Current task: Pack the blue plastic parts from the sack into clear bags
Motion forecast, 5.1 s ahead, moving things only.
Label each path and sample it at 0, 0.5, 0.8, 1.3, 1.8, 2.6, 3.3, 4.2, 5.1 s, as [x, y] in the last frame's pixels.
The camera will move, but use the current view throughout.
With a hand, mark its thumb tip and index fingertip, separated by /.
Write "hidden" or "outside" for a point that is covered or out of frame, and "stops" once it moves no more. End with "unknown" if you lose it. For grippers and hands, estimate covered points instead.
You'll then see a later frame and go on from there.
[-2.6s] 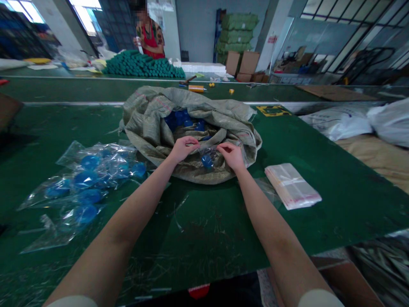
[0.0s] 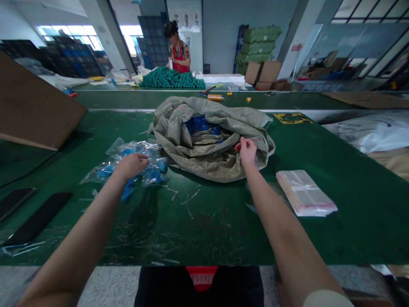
blue plastic part: hidden hidden hidden [219, 160] [219, 163] [202, 147] [205, 151] [208, 150] [204, 147]
clear plastic bag: hidden hidden [262, 195] [260, 199] [244, 167] [214, 143] [210, 150] [212, 146] [213, 144]
left hand: [151, 159]/[149, 157] [219, 139]/[221, 139] [222, 143]/[223, 141] [221, 161]/[225, 158] [233, 156]/[234, 158] [209, 147]/[211, 147] [213, 152]/[214, 153] [212, 147]/[211, 151] [210, 144]/[208, 148]
right hand: [242, 136]/[240, 143] [281, 125]/[264, 131] [273, 125]/[261, 134] [254, 201]/[254, 196] [262, 151]/[249, 159] [213, 143]/[216, 148] [212, 151]/[211, 150] [218, 146]/[220, 151] [223, 144]/[226, 149]

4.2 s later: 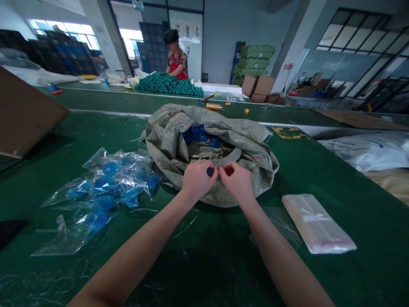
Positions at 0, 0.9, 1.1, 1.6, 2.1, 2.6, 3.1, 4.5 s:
blue plastic part: [210, 171] [205, 167] [202, 176] [201, 177] [200, 166] [207, 171] [215, 171] [217, 173]
clear plastic bag: [217, 171] [219, 170] [224, 170] [226, 157] [214, 171] [214, 172] [207, 181] [208, 185]
left hand: [215, 168]/[212, 172] [213, 165]/[210, 169] [214, 166]/[211, 174] [214, 168]/[210, 178] [207, 164]/[207, 169] [209, 164]/[210, 167] [202, 160]/[201, 164] [215, 168]/[215, 167]
right hand: [221, 168]/[224, 173] [229, 166]/[232, 172] [237, 166]/[242, 177] [240, 170]/[245, 180] [219, 168]/[223, 171] [205, 181]/[209, 176] [215, 175]/[217, 167] [217, 176]/[217, 169]

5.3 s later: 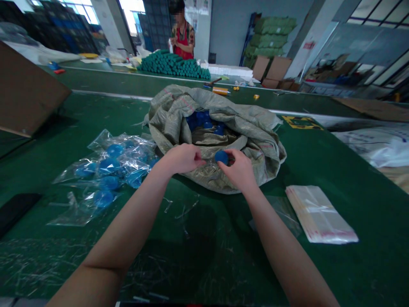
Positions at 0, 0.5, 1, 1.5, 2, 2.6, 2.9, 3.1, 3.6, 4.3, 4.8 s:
blue plastic part: [221, 159] [220, 159] [223, 158] [227, 159] [224, 158] [223, 157] [223, 155] [221, 156] [216, 151] [219, 158] [218, 166]
clear plastic bag: [210, 170] [210, 171] [215, 170] [219, 170] [219, 169] [222, 167] [222, 165] [221, 164] stops
left hand: [203, 163]/[199, 162] [215, 152]/[208, 153] [215, 151]/[213, 154] [221, 154]/[219, 157] [217, 152]/[217, 156] [215, 150]/[213, 156] [216, 151]/[215, 150] [220, 151]/[220, 149] [211, 144]/[212, 146] [210, 146]/[210, 149] [217, 152]/[215, 153]
right hand: [221, 162]/[223, 154] [221, 165]/[220, 156] [222, 161]/[225, 156] [222, 160]/[227, 154] [218, 163]/[223, 157] [230, 150]/[225, 154] [227, 145]/[223, 151] [223, 144]/[220, 150] [227, 154]/[226, 157] [229, 148]/[230, 152] [228, 153]/[230, 158]

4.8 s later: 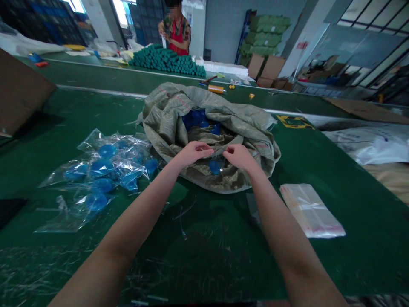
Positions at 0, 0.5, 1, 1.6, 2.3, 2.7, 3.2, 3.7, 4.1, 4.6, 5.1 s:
blue plastic part: [215, 166] [215, 167] [214, 165] [215, 155] [211, 160] [210, 159] [209, 159] [215, 163] [217, 160] [215, 165] [212, 169]
clear plastic bag: [217, 162] [217, 162] [215, 159] [218, 152] [215, 156] [213, 149] [212, 151] [218, 160] [220, 158] [218, 157] [213, 162]
left hand: [214, 153]/[212, 153] [213, 161]/[212, 161] [213, 155]/[213, 156] [207, 145]/[207, 146] [204, 149]/[205, 151] [203, 147]/[203, 150] [203, 147]/[204, 150] [210, 152]/[211, 154] [211, 160]/[211, 161] [213, 154]/[211, 152] [210, 150]/[208, 151]
right hand: [225, 154]/[227, 158] [229, 156]/[226, 158] [223, 155]/[222, 155] [233, 147]/[231, 149] [225, 156]/[224, 156] [219, 166]/[218, 168] [220, 163]/[221, 165] [228, 151]/[227, 154] [233, 148]/[231, 152] [226, 152]/[225, 155] [224, 157]/[222, 158]

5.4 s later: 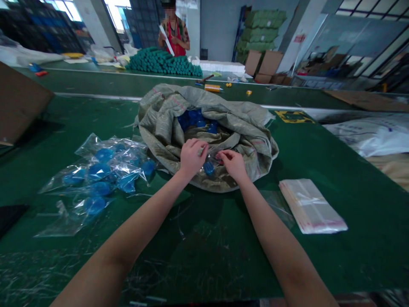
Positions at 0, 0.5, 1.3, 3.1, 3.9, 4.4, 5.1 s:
left hand: [208, 147]/[208, 146] [221, 153]/[221, 154] [219, 153]/[220, 154] [197, 148]/[196, 149] [209, 147]/[209, 143] [208, 147]/[209, 145] [208, 148]/[208, 149]
right hand: [219, 153]/[217, 155] [222, 155]/[217, 155] [222, 155]/[216, 155] [224, 152]/[225, 153] [225, 153]/[225, 150] [228, 153]/[225, 152] [227, 153]/[223, 155]

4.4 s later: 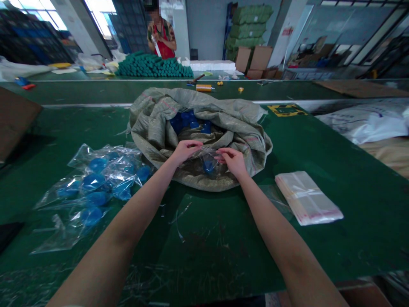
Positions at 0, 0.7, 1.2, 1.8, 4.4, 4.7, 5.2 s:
left hand: [201, 148]/[203, 145] [201, 149]/[202, 150] [204, 150]/[200, 148] [217, 154]/[217, 153] [228, 206]/[231, 199] [253, 218]/[254, 214] [221, 156]/[222, 157]
right hand: [221, 152]/[218, 151] [221, 153]/[217, 154] [220, 152]/[218, 153] [220, 154]/[218, 152] [260, 130]/[258, 128] [262, 148]/[258, 147] [269, 226]/[263, 220]

